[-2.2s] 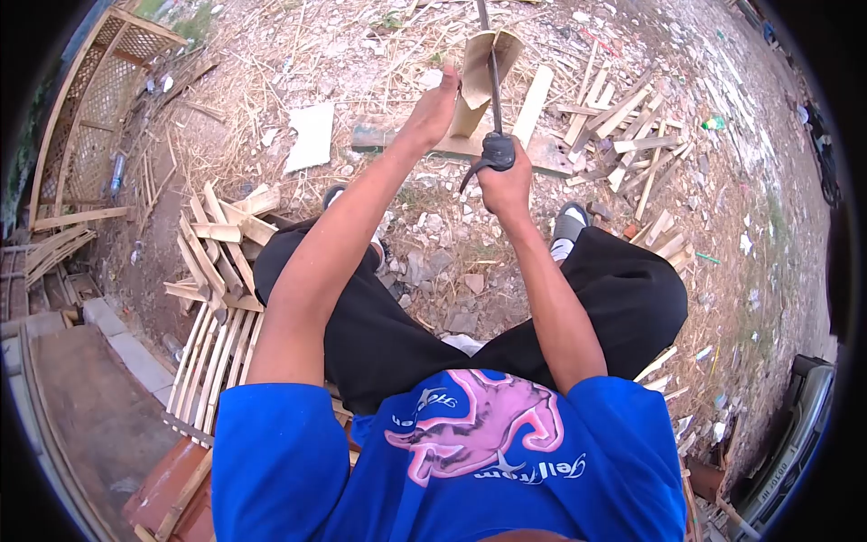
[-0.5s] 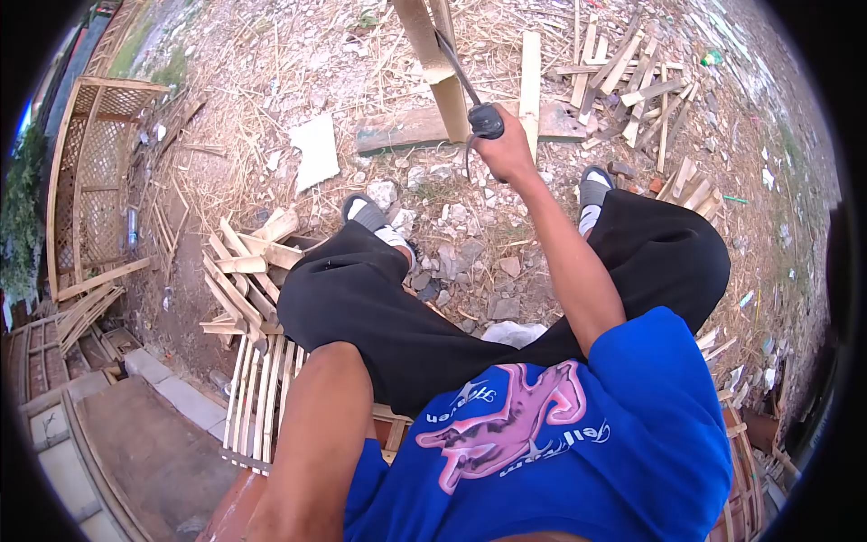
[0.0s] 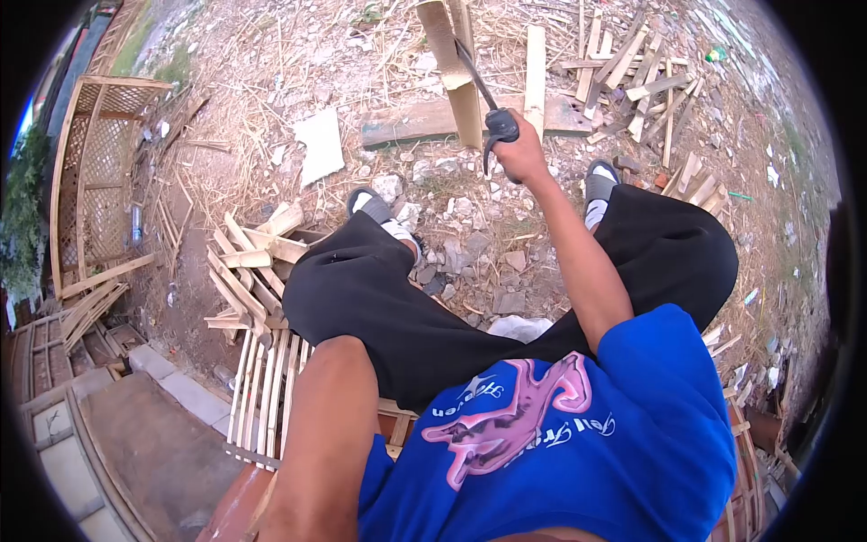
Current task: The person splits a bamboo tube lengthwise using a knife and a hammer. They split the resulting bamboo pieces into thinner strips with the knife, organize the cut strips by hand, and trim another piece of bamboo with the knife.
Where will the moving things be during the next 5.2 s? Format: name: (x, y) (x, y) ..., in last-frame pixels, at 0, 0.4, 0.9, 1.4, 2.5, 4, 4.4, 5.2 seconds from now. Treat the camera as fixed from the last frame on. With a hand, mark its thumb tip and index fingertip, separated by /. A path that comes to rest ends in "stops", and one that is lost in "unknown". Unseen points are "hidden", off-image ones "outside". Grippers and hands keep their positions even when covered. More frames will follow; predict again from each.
black-handled machete: hidden hidden (473, 97) (470, 114) (461, 136) (487, 93) (490, 90) (490, 82)
long bamboo piece: hidden hidden (449, 83) (449, 92) (467, 96) (466, 60) (476, 56) (476, 49)

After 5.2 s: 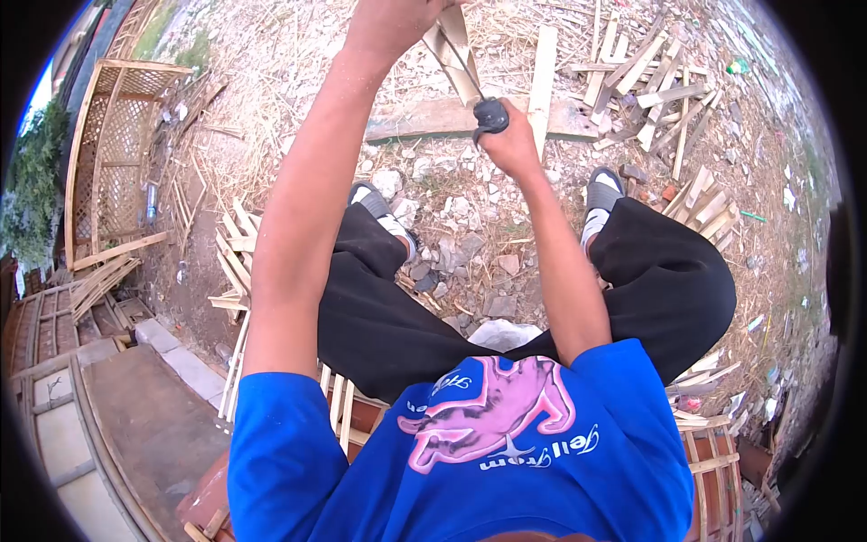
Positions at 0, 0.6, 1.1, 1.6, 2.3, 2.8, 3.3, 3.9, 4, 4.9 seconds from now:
black-handled machete: (475, 84) (492, 70) (487, 30) (479, 81) (484, 96) (487, 98) (516, 12) (470, 31) outside (460, 106)
long bamboo piece: (454, 51) (478, 18) outside (459, 48) (468, 57) (473, 61) (456, 2) outside outside (436, 69)
right hand: (478, 134)/(481, 112) (474, 123)/(485, 104) (463, 96)/(475, 76) (477, 135)/(483, 117) (475, 137)/(486, 120) (476, 139)/(488, 124) (483, 80)/(503, 64) (463, 86)/(467, 71) (458, 45)/(471, 29) (455, 158)/(474, 145)

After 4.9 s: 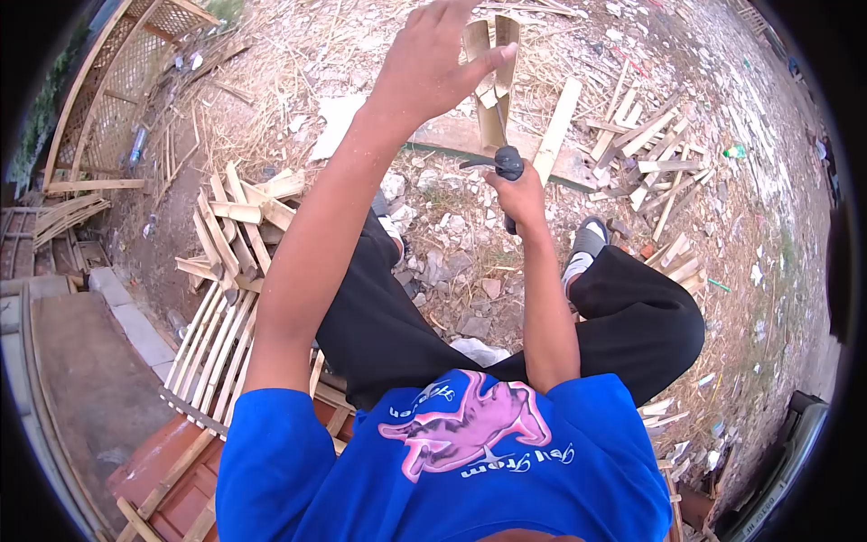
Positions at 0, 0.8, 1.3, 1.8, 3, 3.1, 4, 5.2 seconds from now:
black-handled machete: (503, 131) (489, 135) (507, 139) (509, 130) (502, 138) (502, 140) (471, 133) (495, 131)
long bamboo piece: (493, 92) (486, 89) (501, 94) (498, 87) (494, 87) (494, 90) (472, 79) (485, 66)
left hand: (500, 44)/outside (490, 13)/(477, 8) (517, 26)/(503, 17) outside (513, 45)/(502, 25) (517, 45)/(508, 28) (483, 8)/(458, 4) (494, 3)/outside
right hand: (487, 176)/(503, 169) (483, 172)/(501, 150) (499, 174)/(509, 162) (502, 175)/(510, 158) (498, 180)/(506, 167) (499, 180)/(507, 166) (460, 166)/(475, 152) (490, 166)/(497, 157)

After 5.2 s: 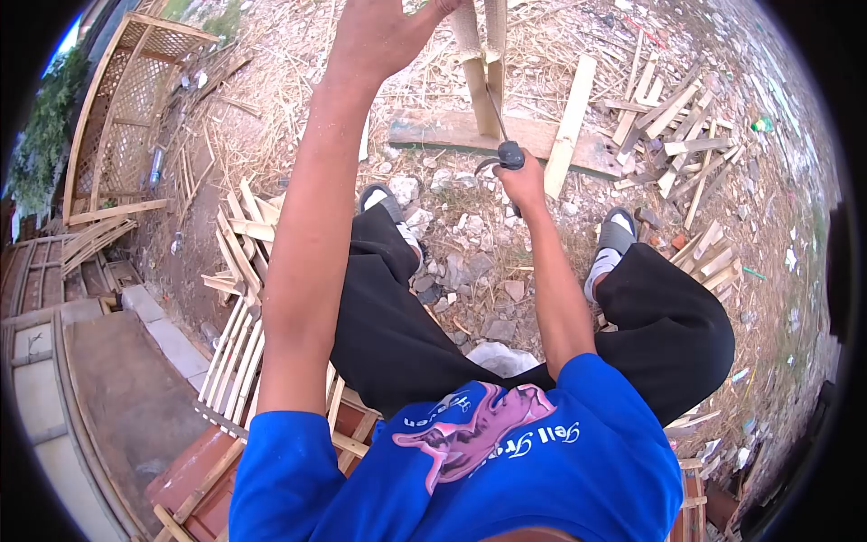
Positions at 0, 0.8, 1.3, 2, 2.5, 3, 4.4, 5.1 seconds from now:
black-handled machete: (500, 127) (499, 148) (500, 149) (479, 139) (470, 134) (502, 143) (516, 135) (515, 155)
long bamboo piece: (480, 57) (453, 82) (456, 86) (428, 83) (417, 81) (463, 78) (503, 51) (493, 92)
left hand: outside (456, 27)/outside (440, 35)/(422, 15) (399, 15)/(366, 13) (376, 19)/(338, 9) (463, 12)/outside (461, 4)/outside (505, 13)/(486, 0)
right hand: (497, 168)/(506, 155) (501, 183)/(509, 169) (502, 181)/(510, 165) (484, 180)/(497, 162) (477, 170)/(488, 151) (501, 172)/(510, 158) (512, 169)/(518, 164) (516, 191)/(525, 172)

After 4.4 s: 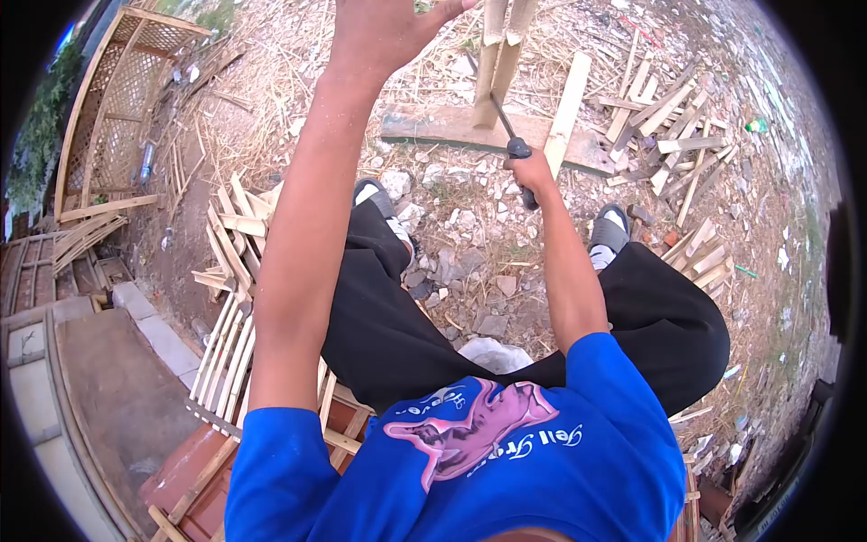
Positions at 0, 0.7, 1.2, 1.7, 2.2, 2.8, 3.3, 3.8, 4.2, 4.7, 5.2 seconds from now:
black-handled machete: (509, 130) (510, 150) (489, 145) (491, 142) (509, 175) (509, 208) (634, 263) stops
long bamboo piece: (499, 46) (489, 86) (455, 72) (447, 72) (448, 73) (374, 88) (397, 117) (469, 63) (524, 67) (493, 21) (466, 47)
split bamboo strip: hidden hidden hidden hidden hidden (368, 61) (412, 63) (476, 35) (532, 45) (705, 236) (687, 304)
left hand: outside (504, 7)/outside outside outside outside (290, 15)/(267, 21) (285, 7)/(254, 15) outside outside outside outside/(232, 15)
right hand: (505, 164)/(511, 159) (509, 186)/(518, 167) (483, 178)/(497, 165) (488, 179)/(496, 164) (515, 219)/(520, 209) (515, 260)/(533, 244) (485, 183)/(508, 127) (598, 138)/(608, 108) (626, 153)/(642, 114) (666, 318)/(679, 311) (651, 304)/(652, 311)

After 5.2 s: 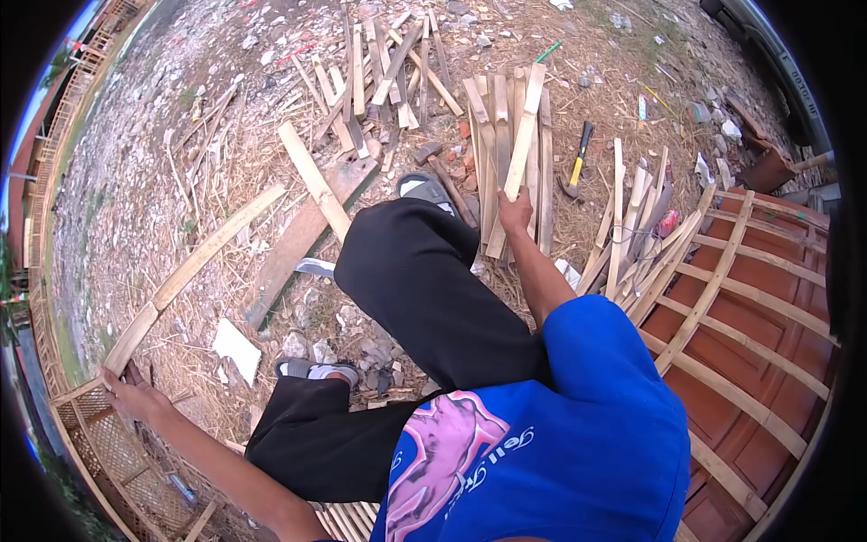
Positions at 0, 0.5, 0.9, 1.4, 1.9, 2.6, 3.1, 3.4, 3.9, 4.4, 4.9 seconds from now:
long bamboo piece: (187, 270) (188, 274) (191, 275) (195, 275) (195, 277) (197, 283) (195, 290) (189, 295) (201, 285) (175, 304) (164, 286)
split bamboo strip: (522, 146) (520, 168) (520, 176) (522, 178) (519, 177) (520, 175) (541, 171) (519, 135) (69, 115) (41, 232) (100, 314)
left hand: (101, 366)/(106, 384) (104, 359)/(104, 370) (103, 353)/(104, 363) (103, 348)/(102, 366) (105, 350)/(101, 369) (103, 346)/(103, 353) (104, 346)/(106, 351) (107, 335)/(109, 338) (109, 320)/(110, 320) (108, 331)/(112, 331) (103, 338)/(107, 340)
right hand: (499, 188)/(512, 188) (514, 200)/(521, 201) (519, 209)/(522, 208) (523, 215)/(522, 217) (518, 216)/(527, 225) (510, 219)/(524, 204) (545, 236)/(556, 218) (529, 225)/(543, 200) (106, 162)/(111, 116) (79, 253)/(80, 206) (176, 305)/(159, 259)

